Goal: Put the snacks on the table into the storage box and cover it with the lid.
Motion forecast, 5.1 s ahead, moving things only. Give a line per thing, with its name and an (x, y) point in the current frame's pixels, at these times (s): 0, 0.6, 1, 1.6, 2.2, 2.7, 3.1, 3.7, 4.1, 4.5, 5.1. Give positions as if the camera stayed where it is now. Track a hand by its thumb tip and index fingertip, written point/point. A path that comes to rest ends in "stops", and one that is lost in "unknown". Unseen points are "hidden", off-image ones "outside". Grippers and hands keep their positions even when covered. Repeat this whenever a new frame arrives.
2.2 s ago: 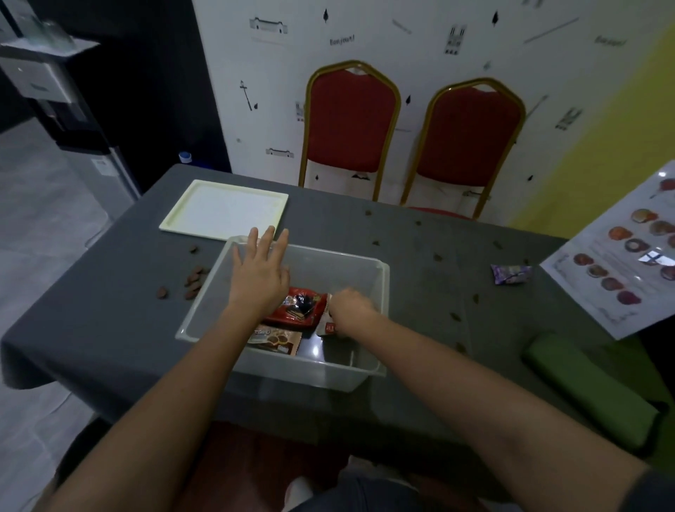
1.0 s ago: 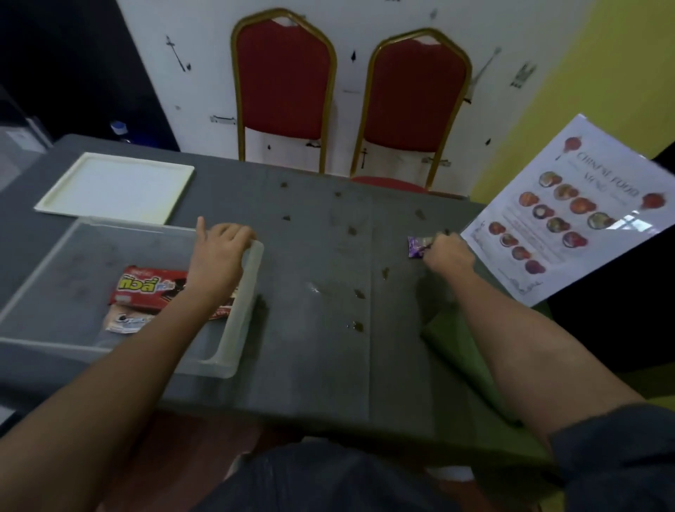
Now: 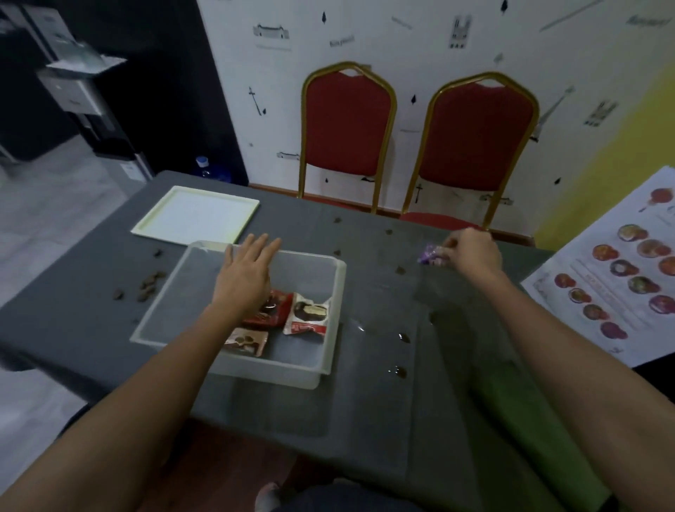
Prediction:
clear plastic storage box: (245, 314) (245, 314) (245, 314) (243, 311) (257, 342) stops
white lid with pale yellow rim: (198, 216) (198, 216) (198, 216) (198, 216) (190, 211) (211, 212) (269, 258) (267, 290) (269, 292) (274, 297) (280, 302)
purple snack packet: (432, 255) (288, 342) (292, 347) (292, 347) (292, 347) (292, 347) (292, 347) hidden hidden hidden hidden
left hand: (266, 266)/(275, 235) (213, 275)/(207, 233) (218, 278)/(207, 236) (173, 249)/(181, 233) (194, 235)/(199, 226) (219, 211)/(218, 203) (173, 253)/(173, 244) (157, 273)/(152, 290) (163, 272)/(170, 256) (177, 244)/(180, 256) (195, 230)/(186, 253)
right hand: (436, 252)/(445, 252) (278, 331)/(287, 320) (285, 293)/(291, 297) (255, 239)/(283, 255) (269, 229)/(281, 248) (256, 182)/(261, 190) (307, 241)/(309, 240) (327, 281)/(338, 276) (331, 290)/(335, 252) (330, 242)/(344, 253) (341, 247)/(341, 264)

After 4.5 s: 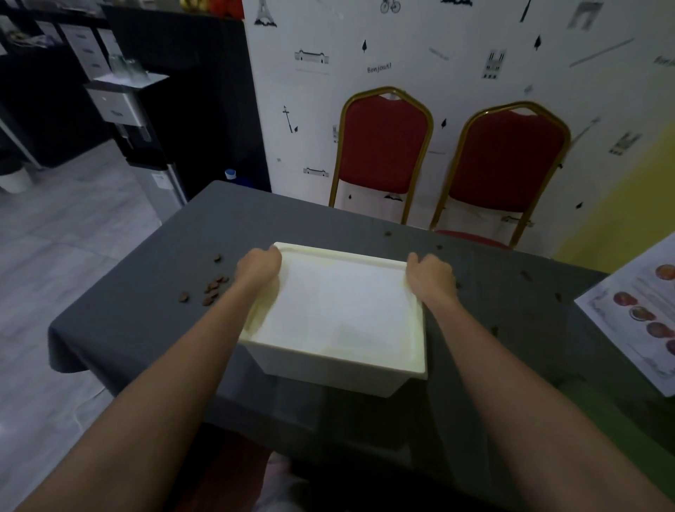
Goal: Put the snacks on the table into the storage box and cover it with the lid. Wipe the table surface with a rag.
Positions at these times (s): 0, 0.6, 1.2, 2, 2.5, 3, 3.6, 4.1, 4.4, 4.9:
clear plastic storage box: (332, 359) (332, 359) (332, 359) (333, 352) (263, 228) (245, 210) (254, 207) stops
white lid with pale yellow rim: (337, 306) (339, 308) (336, 300) (337, 298) (266, 184) (248, 179) (255, 177) stops
left hand: (269, 250)/(263, 262) (278, 237)/(270, 259) (259, 276)/(251, 308) (257, 281)/(247, 312) (191, 180)/(193, 168) (177, 175)/(184, 164) (279, 206)/(276, 193) (463, 370)/(469, 340) (501, 468)/(512, 429) (479, 480)/(486, 434)
right hand: (414, 253)/(421, 265) (418, 259)/(418, 275) (410, 290)/(416, 313) (407, 291)/(412, 318) (319, 191)/(324, 200) (277, 182)/(286, 188) (325, 206)/(338, 196) (549, 381)/(580, 369) (607, 466)/(656, 438) (589, 442)/(616, 404)

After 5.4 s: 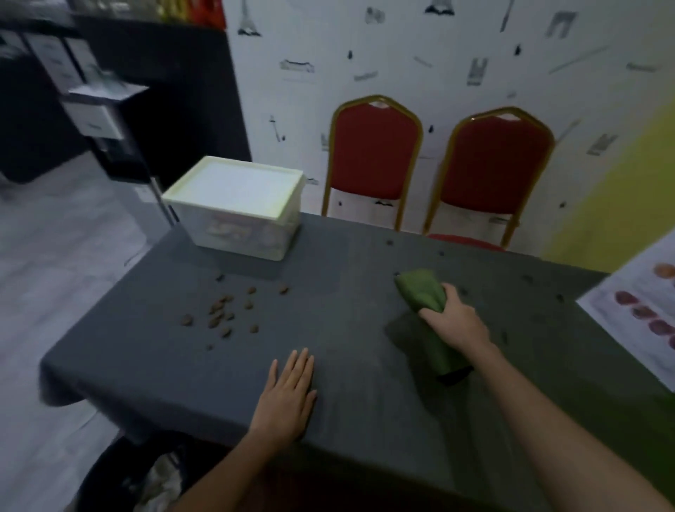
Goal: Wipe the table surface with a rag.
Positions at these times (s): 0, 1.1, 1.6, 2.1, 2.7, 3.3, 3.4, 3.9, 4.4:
green rag: (432, 322) (255, 292) (244, 309) (198, 328) (199, 329) (196, 325) (192, 324) (259, 305) (259, 305)
pile of brown crumbs: (221, 312) (211, 325) (188, 336) (172, 337) (161, 340) (169, 351) stops
left hand: (313, 385)/(302, 376) (142, 338)/(135, 321) (130, 342)/(128, 320) (129, 345)/(120, 325) (137, 347)/(120, 327) (136, 353)/(119, 337) (134, 351)/(118, 337) (136, 354)/(117, 337) (25, 467)/(9, 461)
right hand: (421, 309)/(441, 285) (222, 273)/(231, 252) (213, 293)/(215, 268) (171, 314)/(195, 286) (177, 311)/(179, 285) (178, 317)/(169, 301) (175, 310)/(163, 295) (240, 311)/(244, 279) (25, 440)/(22, 412)

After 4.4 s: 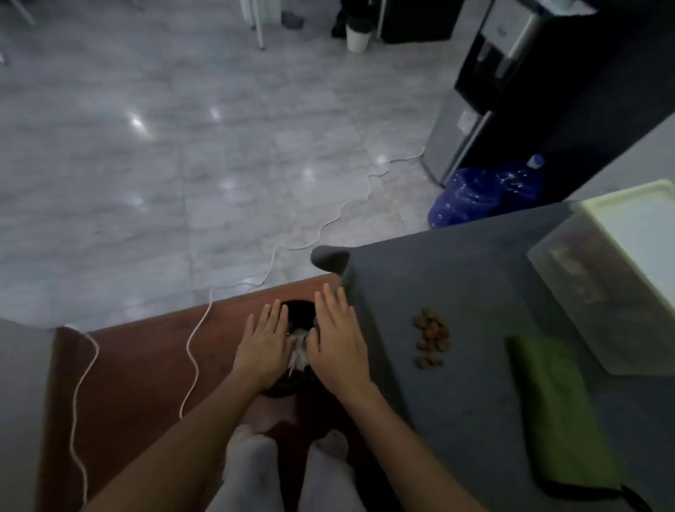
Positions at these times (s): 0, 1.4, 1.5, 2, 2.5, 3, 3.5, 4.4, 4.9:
green rag: (564, 412) (564, 412) (564, 412) (564, 412) (538, 384) (371, 334) (447, 312) (457, 340) (457, 340)
pile of brown crumbs: (430, 337) (430, 337) (430, 337) (430, 337) (430, 337) (337, 335) hidden hidden hidden
trash bin with black liner: (293, 348) (228, 358) (235, 349) (268, 327) (282, 354) (291, 347) (285, 359) (255, 362) (265, 358)
left hand: (295, 333)/(284, 302) (174, 395)/(182, 389) (179, 382)/(187, 378) (207, 346)/(207, 346) (221, 363)/(212, 363) (238, 359)/(232, 366) (223, 362)/(220, 366) (201, 390)/(204, 388) (232, 384)/(230, 383)
right hand: (315, 328)/(321, 293) (280, 389)/(283, 376) (290, 379)/(293, 366) (437, 321)/(424, 323) (520, 378)/(549, 358) (356, 345)/(368, 310) (436, 310)/(450, 276) (316, 373)/(320, 365) (311, 362)/(307, 359)

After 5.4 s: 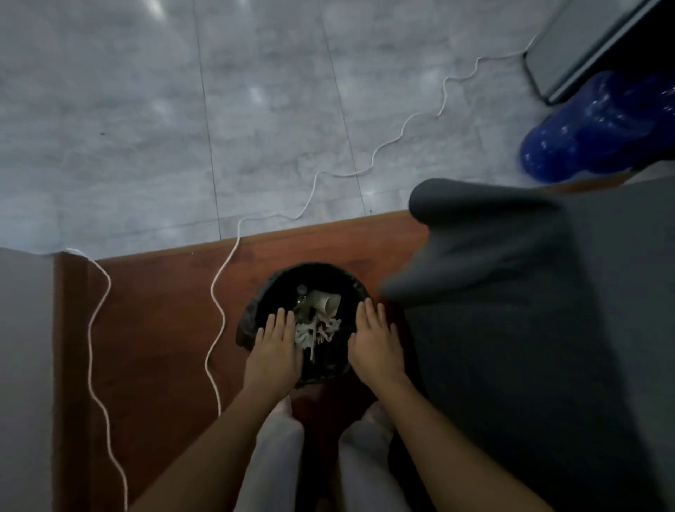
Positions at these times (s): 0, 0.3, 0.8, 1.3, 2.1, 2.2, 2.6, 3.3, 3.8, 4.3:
left hand: (301, 340)/(287, 307) (341, 314)/(327, 259) outside outside outside outside outside outside outside outside
right hand: (352, 329)/(364, 297) (403, 316)/(421, 255) outside outside unknown

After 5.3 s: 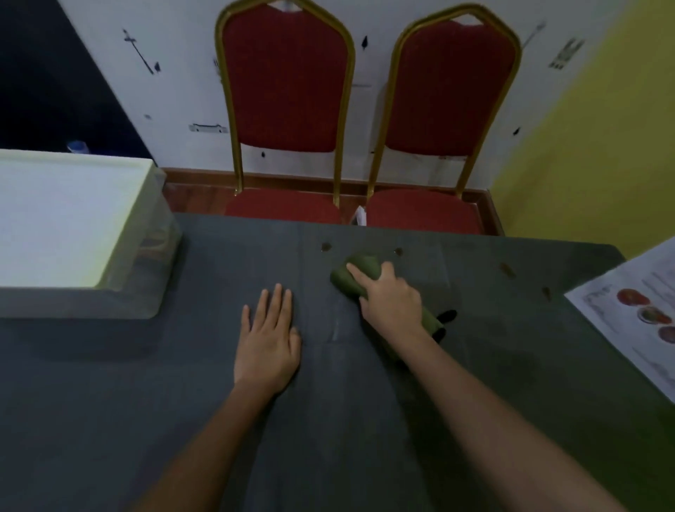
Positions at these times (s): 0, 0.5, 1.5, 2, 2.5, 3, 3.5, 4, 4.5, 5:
green rag: (382, 301) (343, 269) (358, 254) (404, 295) (513, 332) (553, 356) (577, 376) (546, 344) (454, 269) (500, 315)
left hand: (295, 326)/(286, 290) (286, 302)/(278, 270) (289, 302)/(279, 272) (317, 309)/(299, 284) (451, 310)/(427, 277) (453, 318)/(427, 282) (469, 321)/(441, 284) (471, 324)/(436, 284) (453, 319)/(427, 281) (451, 326)/(421, 288)
right hand: (363, 291)/(350, 260) (321, 263)/(311, 233) (347, 242)/(335, 215) (382, 292)/(367, 261) (492, 313)/(491, 276) (538, 332)/(547, 297) (557, 351)/(565, 314) (525, 319)/(524, 284) (436, 258)/(429, 230) (481, 302)/(469, 269)

